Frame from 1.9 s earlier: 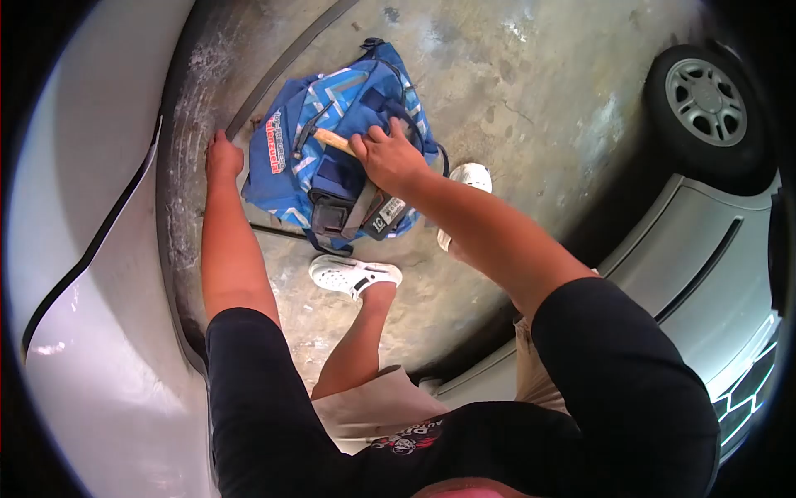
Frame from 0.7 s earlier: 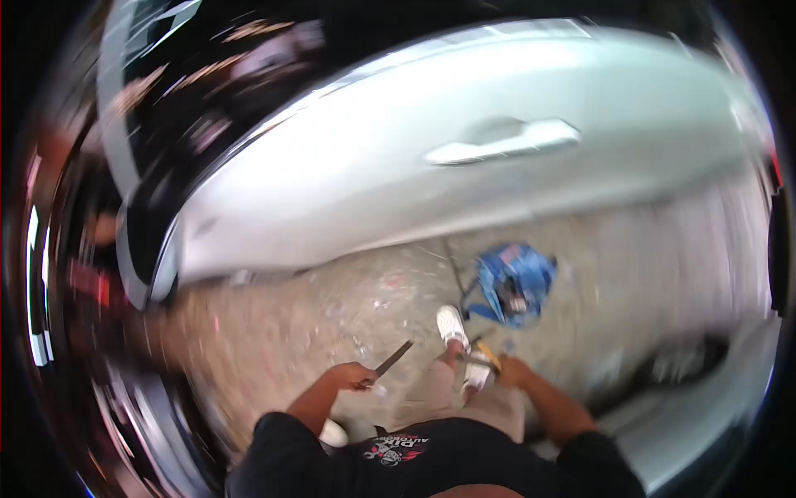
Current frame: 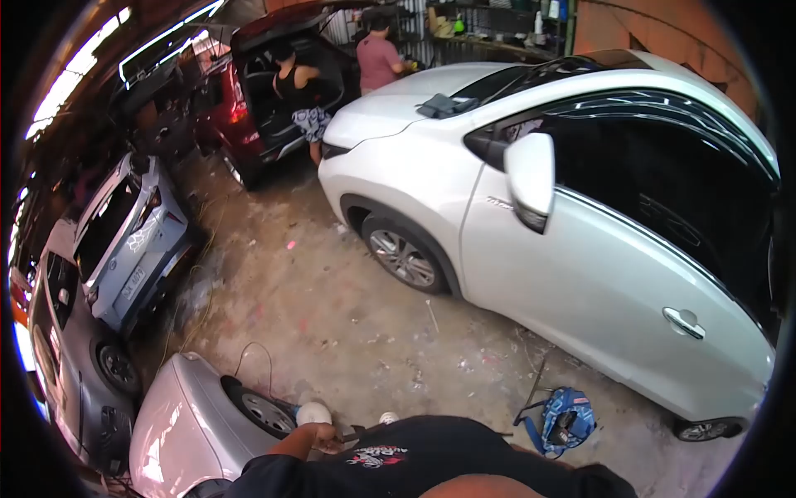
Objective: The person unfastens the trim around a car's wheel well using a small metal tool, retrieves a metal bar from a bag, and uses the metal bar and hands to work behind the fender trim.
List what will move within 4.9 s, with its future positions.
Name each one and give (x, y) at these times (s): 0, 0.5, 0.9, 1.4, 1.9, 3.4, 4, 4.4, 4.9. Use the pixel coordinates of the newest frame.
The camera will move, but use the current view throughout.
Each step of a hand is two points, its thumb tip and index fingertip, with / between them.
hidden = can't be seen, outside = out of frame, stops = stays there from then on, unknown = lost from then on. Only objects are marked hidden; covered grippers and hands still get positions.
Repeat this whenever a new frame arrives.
long flat metal bar: (352, 437) (315, 354) (317, 317) (311, 308) (322, 254) (399, 277) (398, 278) (393, 289) (383, 287)
wooden-handled hammer: (496, 422) (412, 352) (399, 315) (385, 313) (404, 316) hidden hidden (397, 305) (397, 305)
short flat metal tool: hidden hidden hidden (381, 329) (394, 328) (386, 277) (396, 294) (393, 299) (390, 305)
left hand: (344, 437)/(345, 440) (282, 374)/(287, 375) (275, 333)/(278, 335) (279, 317)/(279, 316) (293, 250)/(287, 246) (377, 265)/(377, 259) (391, 218)/(394, 214) (402, 226)/(404, 220) (399, 222)/(401, 218)
right hand: (497, 457)/(504, 456) (426, 376)/(423, 375) (404, 333)/(408, 335) (373, 329)/(378, 334) (393, 327)/(397, 330) (384, 266)/(387, 261) (392, 279)/(394, 280) (395, 286)/(398, 289) (388, 289)/(391, 290)

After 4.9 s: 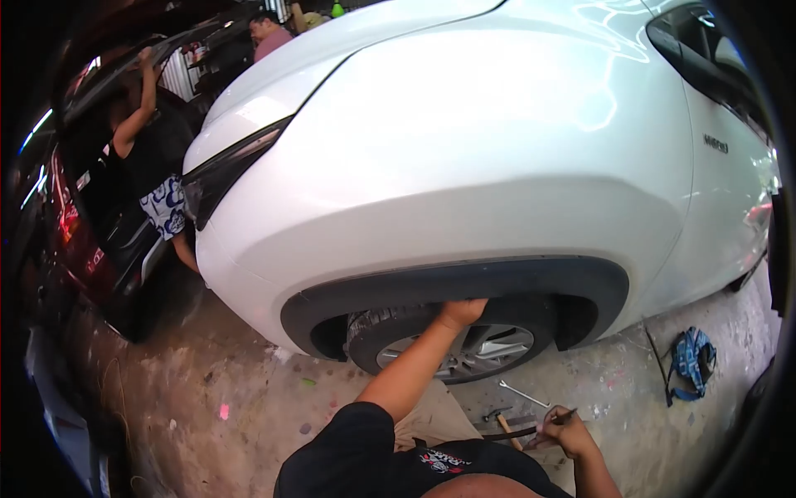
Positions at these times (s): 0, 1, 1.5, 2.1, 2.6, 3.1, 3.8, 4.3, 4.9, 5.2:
long flat metal bar: (522, 432) (523, 435) (535, 385) (533, 379) (525, 387) (522, 386) stops
short flat metal tool: (535, 443) (524, 431) (519, 424) stops
left hand: (489, 289)/(489, 277) (494, 291)/(490, 276) (499, 292)/(498, 278) (505, 296)/(503, 283) stops
right hand: (542, 428)/(546, 424) (574, 470)/(578, 465) (566, 442)/(573, 445) (563, 436)/(566, 441) (563, 438)/(564, 443) stops

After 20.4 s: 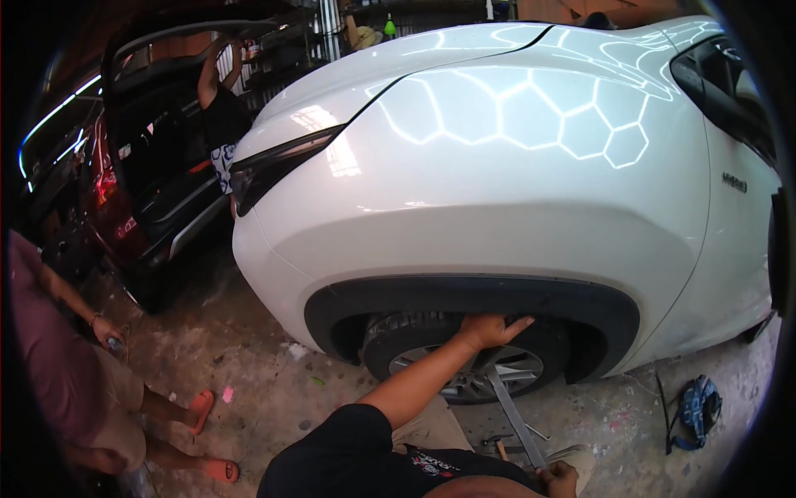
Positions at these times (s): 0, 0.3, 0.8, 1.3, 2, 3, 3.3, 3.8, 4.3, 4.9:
left hand: (530, 320)/(524, 301) (528, 323)/(521, 307) (524, 321)/(521, 302) (525, 327)/(520, 312) (528, 324)/(521, 313) (525, 329)/(514, 322) (526, 328)/(516, 317) (528, 328)/(519, 316) (526, 329)/(516, 320) (274, 284)/(292, 217)

